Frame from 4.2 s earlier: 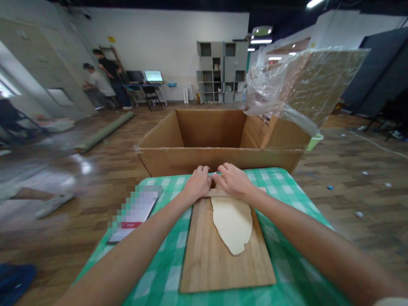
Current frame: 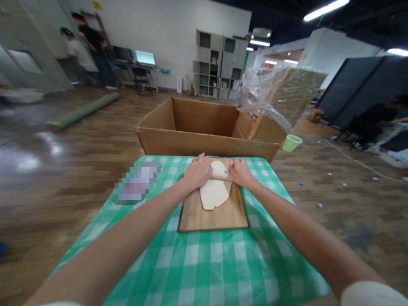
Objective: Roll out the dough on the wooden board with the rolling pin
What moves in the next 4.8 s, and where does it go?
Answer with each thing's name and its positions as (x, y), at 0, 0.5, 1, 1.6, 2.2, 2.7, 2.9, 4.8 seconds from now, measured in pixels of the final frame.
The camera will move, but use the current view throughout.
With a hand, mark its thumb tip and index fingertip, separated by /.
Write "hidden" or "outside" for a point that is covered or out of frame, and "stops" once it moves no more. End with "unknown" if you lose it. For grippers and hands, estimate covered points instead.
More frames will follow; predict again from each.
wooden rolling pin: (218, 176) (216, 183) (212, 189) (210, 193) (205, 198) (199, 209) (196, 212) hidden
left hand: (210, 166)/(209, 160) (210, 176)/(210, 167) (206, 191)/(206, 177) (204, 194)/(205, 183) (199, 208)/(200, 187) (186, 230)/(190, 202) (182, 225)/(188, 209) (201, 188)/(207, 189)
right hand: (225, 170)/(229, 169) (224, 184)/(232, 176) (208, 213)/(228, 192) (220, 207)/(226, 192) (210, 222)/(226, 196) (200, 255)/(215, 217) (209, 248)/(212, 224) unknown

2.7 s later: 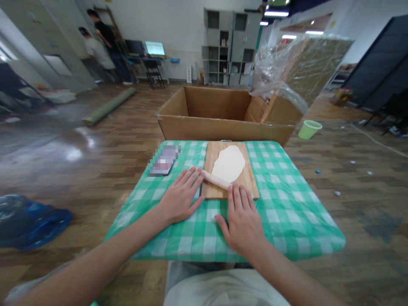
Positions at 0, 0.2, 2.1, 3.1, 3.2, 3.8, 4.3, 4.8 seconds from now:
wooden rolling pin: (215, 180) (213, 182) hidden (227, 168) (225, 165) (227, 164) (226, 150) (229, 160)
flat sheet of dough: (229, 164) (229, 164) (229, 162) (226, 175) stops
left hand: (205, 197)/(207, 175) (201, 191)/(205, 180) (216, 162)/(221, 164) (220, 163)/(218, 152) (221, 160)/(216, 150) (223, 161)/(219, 150) (227, 143)/(226, 137) (225, 156)/(222, 149)
right hand: (217, 214)/(229, 187) (224, 210)/(226, 193) unknown

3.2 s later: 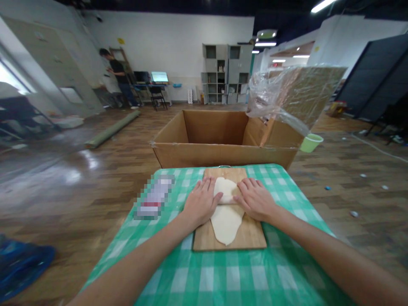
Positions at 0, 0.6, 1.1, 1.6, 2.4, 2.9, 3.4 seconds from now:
wooden rolling pin: (226, 200) (228, 198) (226, 179) (229, 193) (224, 184) (222, 178) (223, 172)
left hand: (220, 194)/(215, 180) (222, 195)/(218, 181) (226, 172)/(225, 164) (225, 187)/(221, 178) (221, 180)/(218, 173) (217, 175)/(212, 172) (216, 165)/(215, 167)
right hand: (234, 196)/(239, 191) (232, 195)/(237, 183) (228, 167)/(234, 167) (228, 193)/(234, 177) (225, 184)/(231, 175) (229, 169)/(229, 167) (227, 164)/(230, 163)

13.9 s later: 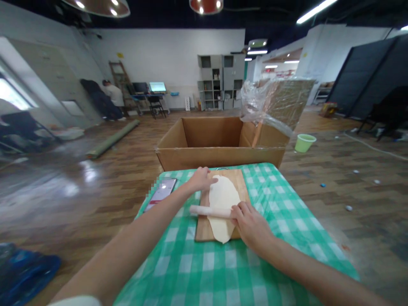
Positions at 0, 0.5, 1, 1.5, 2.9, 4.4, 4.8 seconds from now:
wooden rolling pin: (217, 212) (258, 199) (279, 185) (269, 182) (221, 188) (222, 183) (223, 189)
flat sheet of dough: (223, 205) (223, 208) (226, 184) (225, 200) (224, 203) stops
left hand: (216, 180)/(210, 176) (219, 183)/(215, 180) (224, 156)/(218, 155) (219, 231)/(219, 225) (218, 179)/(212, 170) (218, 169)/(217, 165) (219, 181)/(214, 171)
right hand: (235, 220)/(231, 216) (275, 214)/(273, 214) (291, 201)/(290, 200) (282, 197)/(281, 197) (223, 180)/(227, 171) (226, 174)/(228, 164) (226, 186)/(229, 172)

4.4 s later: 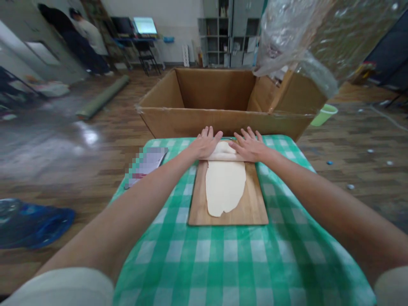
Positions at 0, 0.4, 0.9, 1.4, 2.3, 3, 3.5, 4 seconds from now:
wooden rolling pin: (223, 157) (225, 165) (227, 178) (224, 158) (221, 156) (222, 148) stops
left hand: (220, 139)/(218, 135) (220, 155)/(214, 142) (221, 181)/(214, 162) (218, 141)/(219, 138) (221, 148)/(219, 132) (216, 136)/(214, 138) (218, 135)/(214, 137) (216, 144)/(216, 142)
right hand: (229, 147)/(233, 135) (229, 163)/(234, 145) (230, 188)/(238, 162) (223, 143)/(228, 136) (222, 153)/(222, 141) (217, 132)/(222, 139) (223, 144)/(225, 140) (221, 145)/(228, 136)

